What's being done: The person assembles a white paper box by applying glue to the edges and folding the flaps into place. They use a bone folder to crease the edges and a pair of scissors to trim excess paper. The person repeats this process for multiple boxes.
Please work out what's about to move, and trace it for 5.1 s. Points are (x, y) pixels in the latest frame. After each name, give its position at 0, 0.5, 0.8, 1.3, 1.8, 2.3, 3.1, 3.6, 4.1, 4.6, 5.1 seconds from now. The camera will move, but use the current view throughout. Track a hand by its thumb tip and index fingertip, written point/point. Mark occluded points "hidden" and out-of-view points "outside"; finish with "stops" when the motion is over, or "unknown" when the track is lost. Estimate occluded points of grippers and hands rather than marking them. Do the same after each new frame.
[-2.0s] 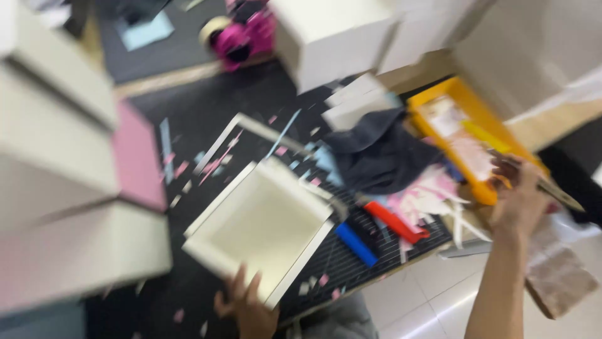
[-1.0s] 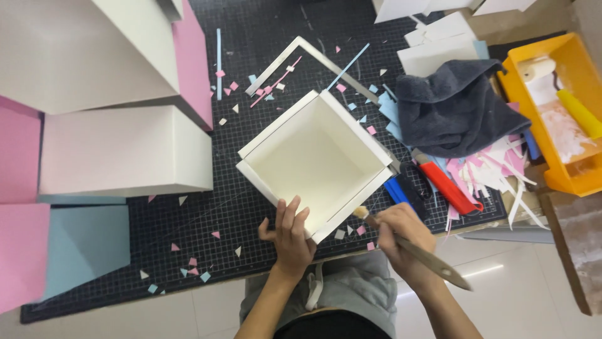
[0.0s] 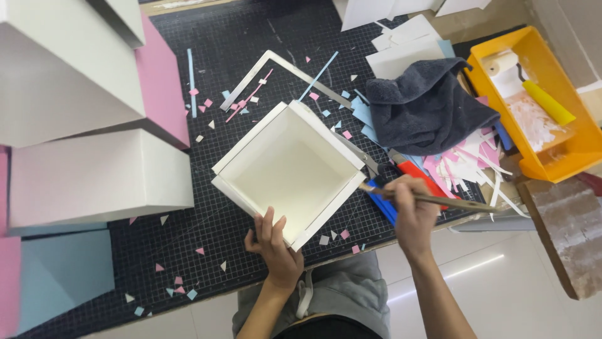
white paper box with rim flaps: (289, 174) (292, 173) (293, 171) (289, 173) (284, 175) (289, 173) (289, 174) (288, 173) (284, 172) (295, 165) (275, 178)
wooden-handled glue brush: (428, 199) (368, 234) (303, 215) (337, 280) (337, 298) (378, 256) (372, 253) (434, 193) (594, 142) (587, 124) (571, 122)
left hand: (294, 238)/(284, 220) (285, 239)/(278, 219) (291, 237)/(281, 217) (292, 239)/(279, 217) (294, 251)/(273, 218) (286, 238)/(280, 217) (299, 239)/(278, 218) (299, 244)/(282, 221) (314, 244)/(281, 230) (282, 218)/(319, 190) (249, 232)/(268, 221)
right hand: (399, 183)/(389, 189) (328, 224)/(328, 237) (285, 222)/(296, 231) (299, 262)/(299, 262) (299, 274)/(300, 273) (337, 234)/(332, 236) (351, 227)/(346, 238) (406, 176)/(396, 181) (571, 125)/(570, 124) (563, 118)/(553, 124) (549, 119)/(542, 123)

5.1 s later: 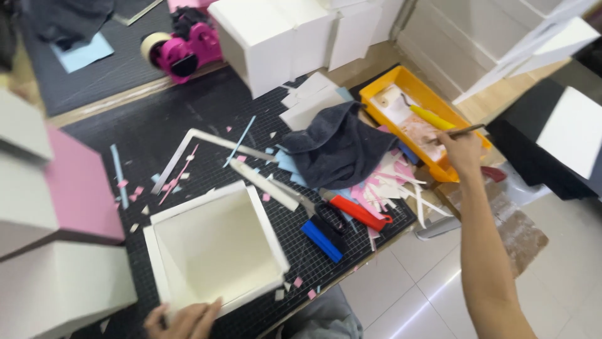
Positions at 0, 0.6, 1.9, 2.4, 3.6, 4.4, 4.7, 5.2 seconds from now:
wooden-handled glue brush: (455, 133) (316, 287) (338, 252) outside (349, 234) (344, 225) (335, 225) (330, 224)
left hand: (199, 317)/(216, 299) (260, 309)/(232, 288) (263, 310)/(239, 290) (259, 313)/(234, 292) (260, 311)/(233, 296) (260, 312)/(234, 295) (260, 311)/(234, 294) (256, 317)/(234, 294)
right hand: (439, 134)/(436, 138) (291, 290)/(288, 288) (303, 245)/(302, 248) (270, 334)/(270, 338) (314, 228)/(310, 233) (316, 219)/(312, 222) (309, 219)/(307, 225) (300, 224)/(301, 233)

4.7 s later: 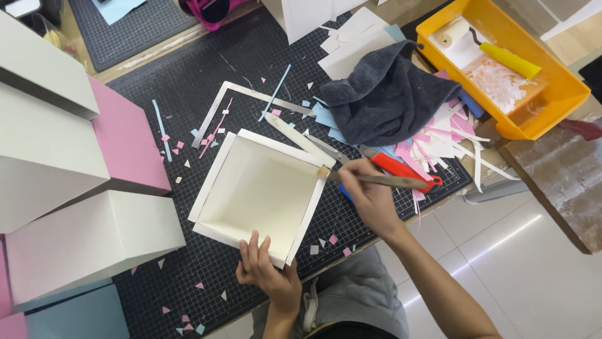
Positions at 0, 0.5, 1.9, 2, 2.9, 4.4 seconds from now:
white paper box with rim flaps: (262, 197) (260, 198) (258, 198) (260, 200) (248, 195) (240, 193)
wooden-handled glue brush: (374, 179) (367, 178) (525, 123) stops
white bone folder: (299, 139) (299, 139) (299, 139) (292, 133) (340, 206) (362, 165)
left hand: (294, 259)/(269, 241) (290, 263)/(269, 241) (319, 204)/(319, 164) (316, 189)/(325, 156) (312, 205)/(306, 146) (292, 225)/(305, 161)
right hand: (345, 172)/(343, 178) (336, 176)/(336, 187) (343, 153)/(334, 144) (303, 148)/(300, 136) (341, 211)/(331, 194) (311, 223)/(294, 212)

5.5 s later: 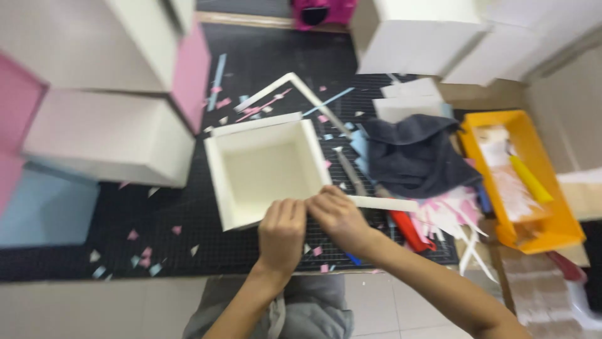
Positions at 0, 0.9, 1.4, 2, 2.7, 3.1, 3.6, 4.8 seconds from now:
white paper box with rim flaps: (267, 171) (266, 169) (267, 173) (265, 166) (270, 166) (262, 166) (249, 138) (253, 145)
white bone folder: (381, 202) (381, 202) (381, 202) (330, 181) (275, 227) (357, 178) (322, 218) (274, 237)
left hand: (299, 204)/(301, 209) (253, 218)/(253, 226) (241, 224)/(242, 227) (274, 231)/(263, 191) (271, 229)/(257, 193) (251, 205)/(213, 163) (235, 192)/(206, 178) (249, 197)/(190, 143)
right hand: (306, 206)/(305, 206) (264, 217)/(261, 219) (302, 209)/(291, 204) (333, 199)/(337, 175) (283, 237)/(277, 198) (354, 189)/(369, 164) (321, 228)/(323, 209) (267, 222)/(260, 206)

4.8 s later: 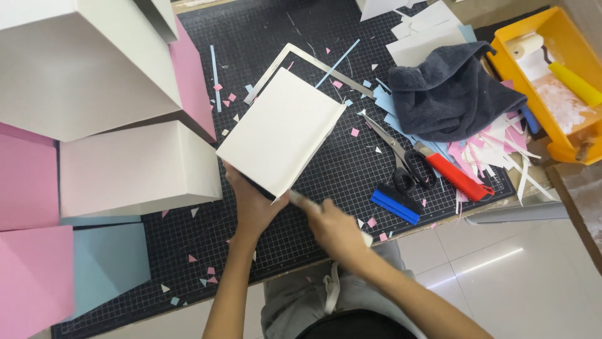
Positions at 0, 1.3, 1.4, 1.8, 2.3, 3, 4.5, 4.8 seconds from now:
white paper box with rim flaps: (280, 132) (278, 133) (278, 132) (276, 132) (275, 133) (277, 126) (285, 120) (319, 138)
white bone folder: (327, 218) (369, 164) (363, 175) (371, 160) (368, 155) (358, 189) (356, 195) (397, 254)
left hand: (292, 186)/(218, 150) (291, 189)/(224, 154) (290, 187)/(226, 155) (289, 189)/(226, 158) (289, 189)/(228, 160) (283, 186)/(227, 145) (283, 173)/(244, 144) (280, 93)/(290, 83)
right hand: (315, 204)/(303, 191) (346, 162)/(337, 151) (342, 166)/(334, 154) (343, 156)/(334, 143) (341, 147)/(332, 137) (327, 193)/(318, 186) (329, 203)/(322, 190) (381, 262)/(365, 245)

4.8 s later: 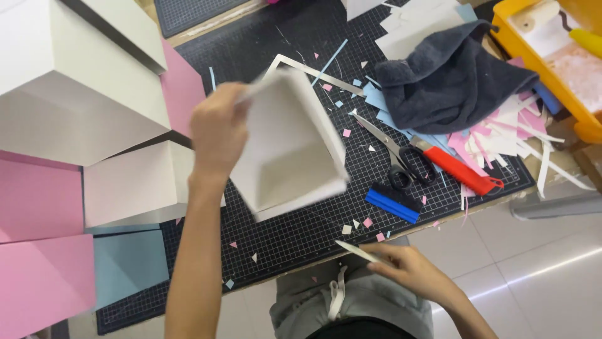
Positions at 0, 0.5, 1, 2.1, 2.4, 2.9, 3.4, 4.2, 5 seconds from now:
white paper box with rim flaps: (287, 146) (281, 172) (277, 171) (277, 174) (275, 175) (275, 175) (280, 174) (282, 172) (283, 167)
white bone folder: (369, 256) (385, 225) (369, 219) (368, 201) (368, 201) (368, 201) (368, 201) (398, 183) (276, 245)
left hand: (242, 109)/(254, 98) (338, 197)/(350, 134) (334, 194)/(342, 142) (321, 212)/(341, 156) (325, 213)/(342, 156) (320, 203)/(324, 203) (290, 219)/(292, 219) (280, 231)/(284, 233) (305, 222)/(282, 196)
right hand: (367, 264)/(354, 247) (391, 232)/(383, 213) (357, 207)/(349, 194) (341, 209)/(326, 202) (333, 197)/(325, 196) (329, 195)/(326, 196) (309, 213)/(301, 215) (403, 188)/(416, 163) (305, 234)/(301, 202)

